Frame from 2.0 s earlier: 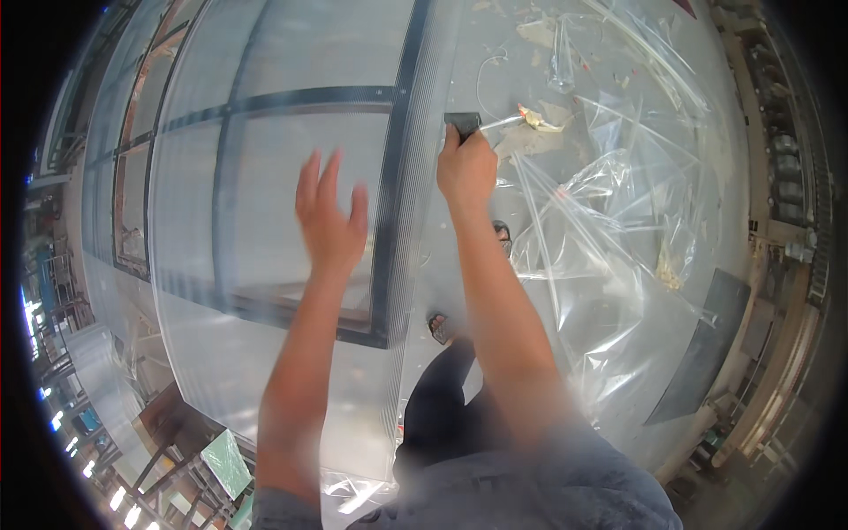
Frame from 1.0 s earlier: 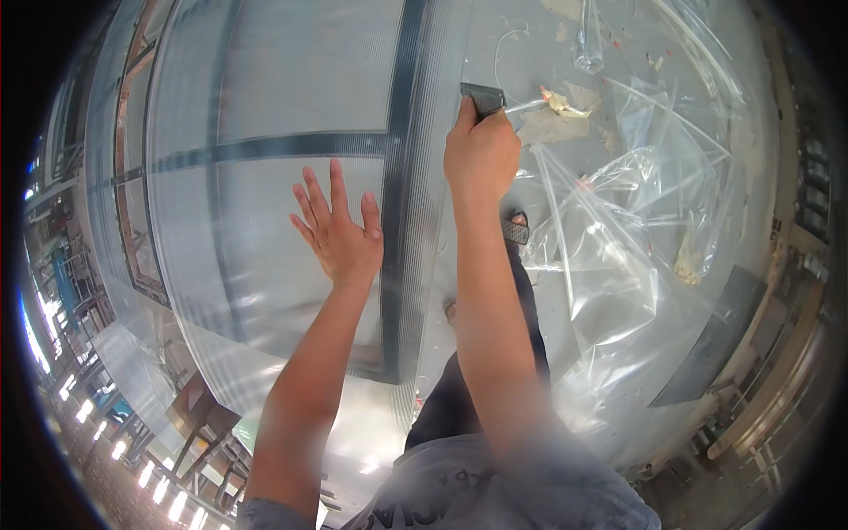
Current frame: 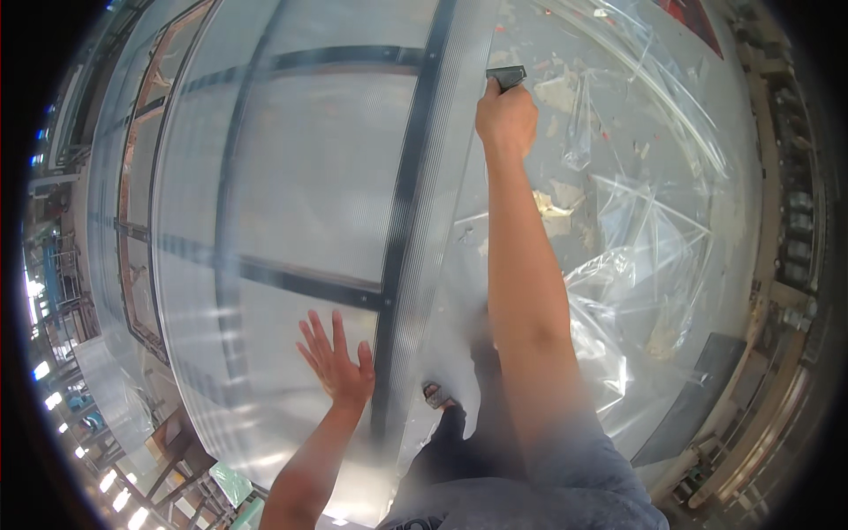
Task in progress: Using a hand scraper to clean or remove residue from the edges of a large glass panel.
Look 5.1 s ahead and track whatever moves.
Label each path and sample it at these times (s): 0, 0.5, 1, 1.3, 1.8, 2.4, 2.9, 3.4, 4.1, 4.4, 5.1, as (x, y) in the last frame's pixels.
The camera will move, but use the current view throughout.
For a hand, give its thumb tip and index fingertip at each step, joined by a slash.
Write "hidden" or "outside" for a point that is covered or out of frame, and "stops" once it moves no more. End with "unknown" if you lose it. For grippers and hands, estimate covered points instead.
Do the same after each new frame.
hand scraper with orange and black handle: (506, 78) (513, 14) outside (512, 6) outside outside outside outside (619, 67) (653, 142) (702, 62)
left hand: (363, 339)/(332, 310) (361, 352)/(329, 323) (371, 299)/(342, 267) (440, 36)/(417, 13) (442, 53)/(416, 29) (443, 56)/(414, 40) (440, 81)/(410, 54) (446, 62)/(414, 48) (459, 52)/(431, 28) (483, 68)/(469, 67) outside
right hand: (491, 81)/(500, 95) (502, 17)/(510, 32) (506, 2)/(512, 16) (501, 1)/(508, 20) outside outside outside outside (637, 258)/(645, 261) (647, 147)/(654, 158) (695, 61)/(701, 75)

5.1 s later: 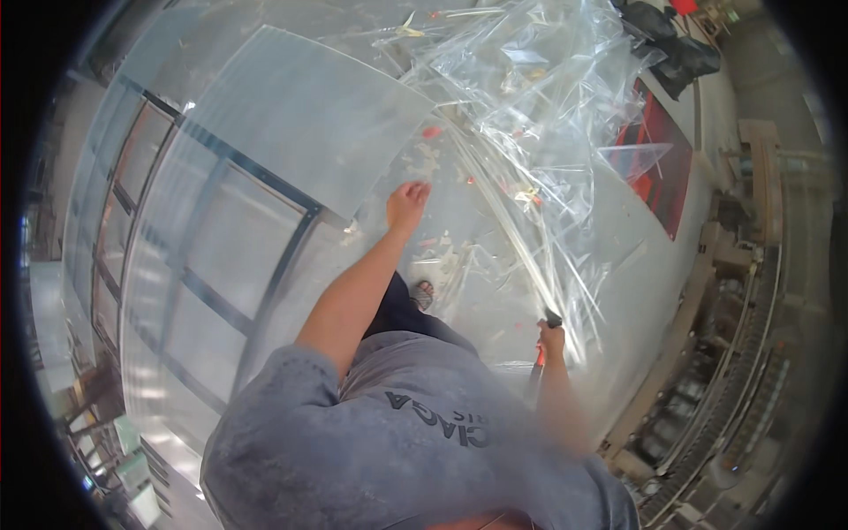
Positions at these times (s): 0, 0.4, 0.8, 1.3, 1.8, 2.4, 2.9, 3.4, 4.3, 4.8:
hand scraper with orange and black handle: (551, 321) (581, 290) (596, 217) (564, 158) (555, 158) (543, 153) (404, 203) (450, 265) (458, 227) (278, 222)
long thin clear plastic strip: hidden hidden (428, 136) (424, 125) (421, 128) (414, 191) (429, 236) (394, 248) (361, 296) (361, 279)
left hand: (430, 185)/(421, 184) (438, 126)/(434, 130) (433, 128)/(433, 129) (431, 121)/(433, 120) (429, 121)/(434, 121) (441, 217)/(444, 220) (501, 275)/(501, 281) (440, 320)/(448, 312) (386, 333)/(387, 328) (387, 312)/(389, 308)
right hand: (538, 321)/(539, 332) (572, 287)/(576, 293) (587, 222)/(594, 228) (559, 163)/(562, 166) (548, 164)/(551, 166) (540, 161)/(544, 161) (398, 211)/(392, 201) (448, 264)/(442, 264) (440, 272)/(428, 271) (279, 225)/(275, 217)

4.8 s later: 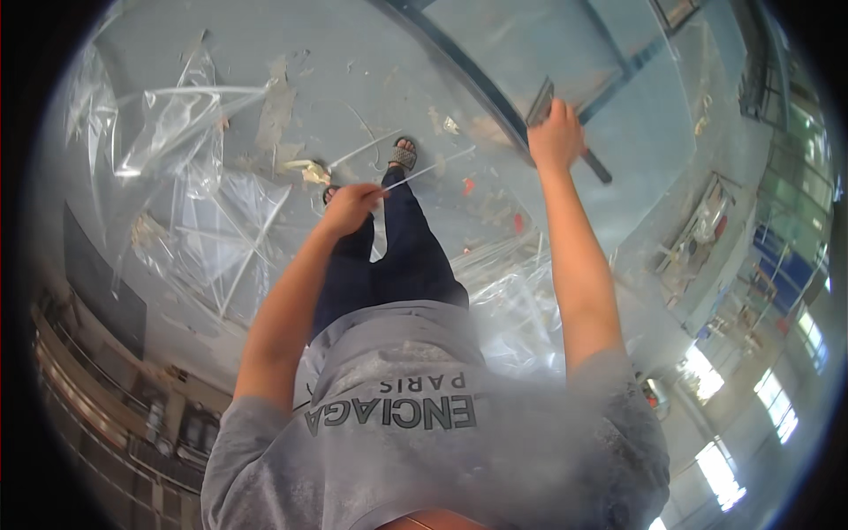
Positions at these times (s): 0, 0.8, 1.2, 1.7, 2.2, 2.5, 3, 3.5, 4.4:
hand scraper with orange and black handle: (543, 109) (515, 52) (516, 50) (518, 57) (516, 69) (526, 75) outside outside outside
long thin clear plastic strip: (427, 170) (451, 139) (347, 112) (377, 42) (305, 75) (256, 78) hidden hidden hidden
left hand: (380, 197)/(381, 196) (442, 157)/(443, 158) (296, 171)/(299, 172) (388, 41)/(382, 51) (275, 126)/(276, 138) (202, 169)/(209, 174) outside/(307, 3) (159, 162)/(163, 168) (175, 95)/(174, 92)
right hand: (539, 107)/(550, 107) (508, 53)/(518, 48) (509, 52)/(519, 47) (514, 57)/(524, 53) (509, 65)/(519, 60) (520, 74)/(529, 70) outside outside outside

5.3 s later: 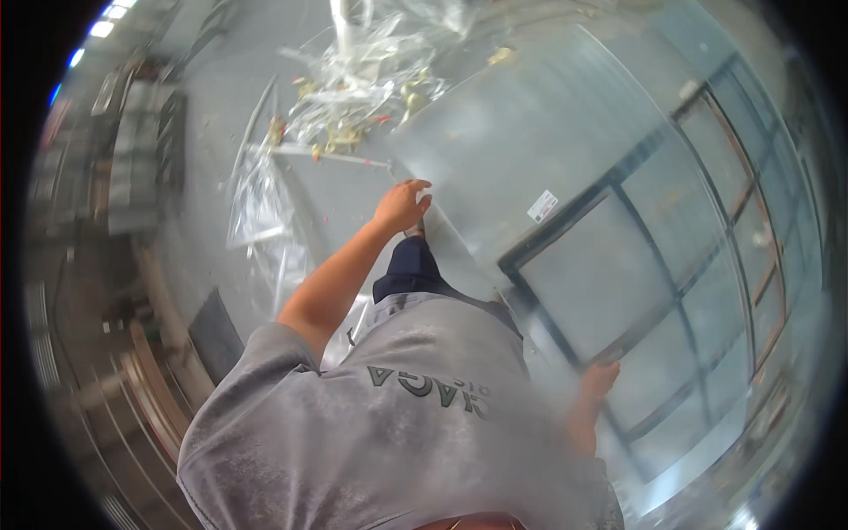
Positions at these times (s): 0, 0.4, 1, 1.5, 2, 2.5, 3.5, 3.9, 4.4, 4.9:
hand scraper with orange and black handle: (612, 359) (440, 366) (344, 240) (355, 159) (371, 141) (378, 139) (396, 168) (398, 167) (382, 158) (368, 187)
left hand: (428, 200)/(427, 187) (443, 147)/(470, 133) (401, 147)/(433, 149) (473, 178)/(503, 179) (495, 171)/(522, 169) (491, 173)/(518, 171) unknown
right hand: (606, 363)/(611, 364) (443, 360)/(440, 368) (347, 236)/(345, 238) (360, 154)/(368, 160) (377, 137)/(383, 146) (383, 136)/(389, 144) (407, 157)/(409, 160) (407, 157)/(407, 162) (397, 165)/(396, 157) (380, 178)/(376, 175)

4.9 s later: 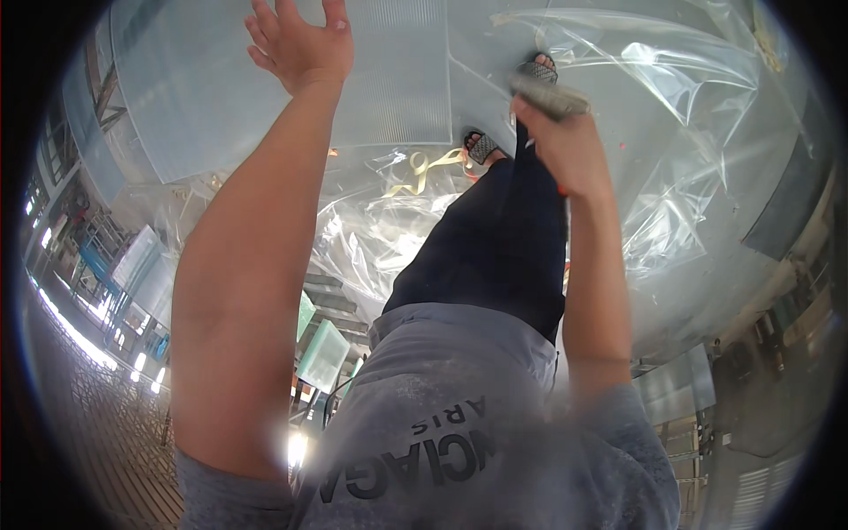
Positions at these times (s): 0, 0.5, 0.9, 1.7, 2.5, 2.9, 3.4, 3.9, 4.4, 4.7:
hand scraper with orange and black handle: (550, 101) (663, 42) (719, 14) outside (687, 3) outside outside outside outside outside
thin clear plastic edge trimming: (480, 76) (566, 4) outside hidden hidden hidden hidden hidden hidden hidden
right hand: (515, 94)/(518, 105) outside outside outside (672, 1)/outside outside outside outside outside outside

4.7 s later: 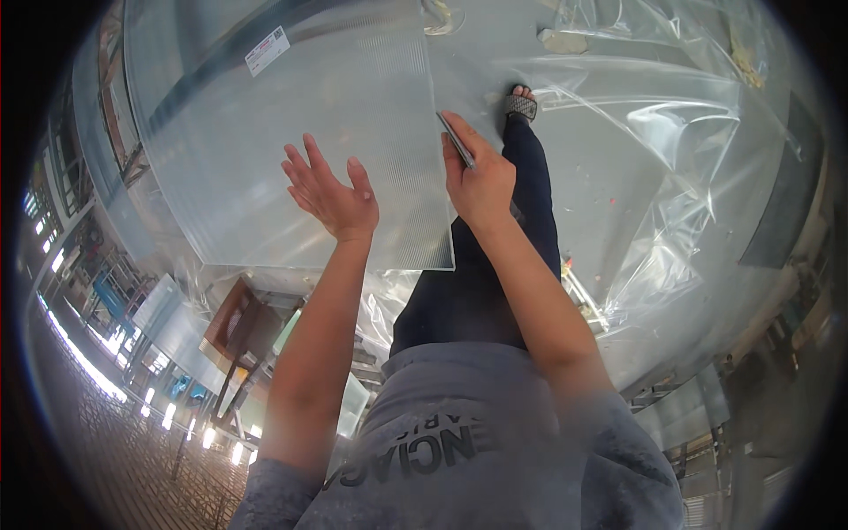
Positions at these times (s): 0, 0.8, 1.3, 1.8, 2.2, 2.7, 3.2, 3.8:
hand scraper with orange and black handle: (458, 143) (458, 92) outside outside outside outside hidden hidden
right hand: (447, 139)/(449, 116) (445, 89)/(447, 70) outside outside outside outside unknown

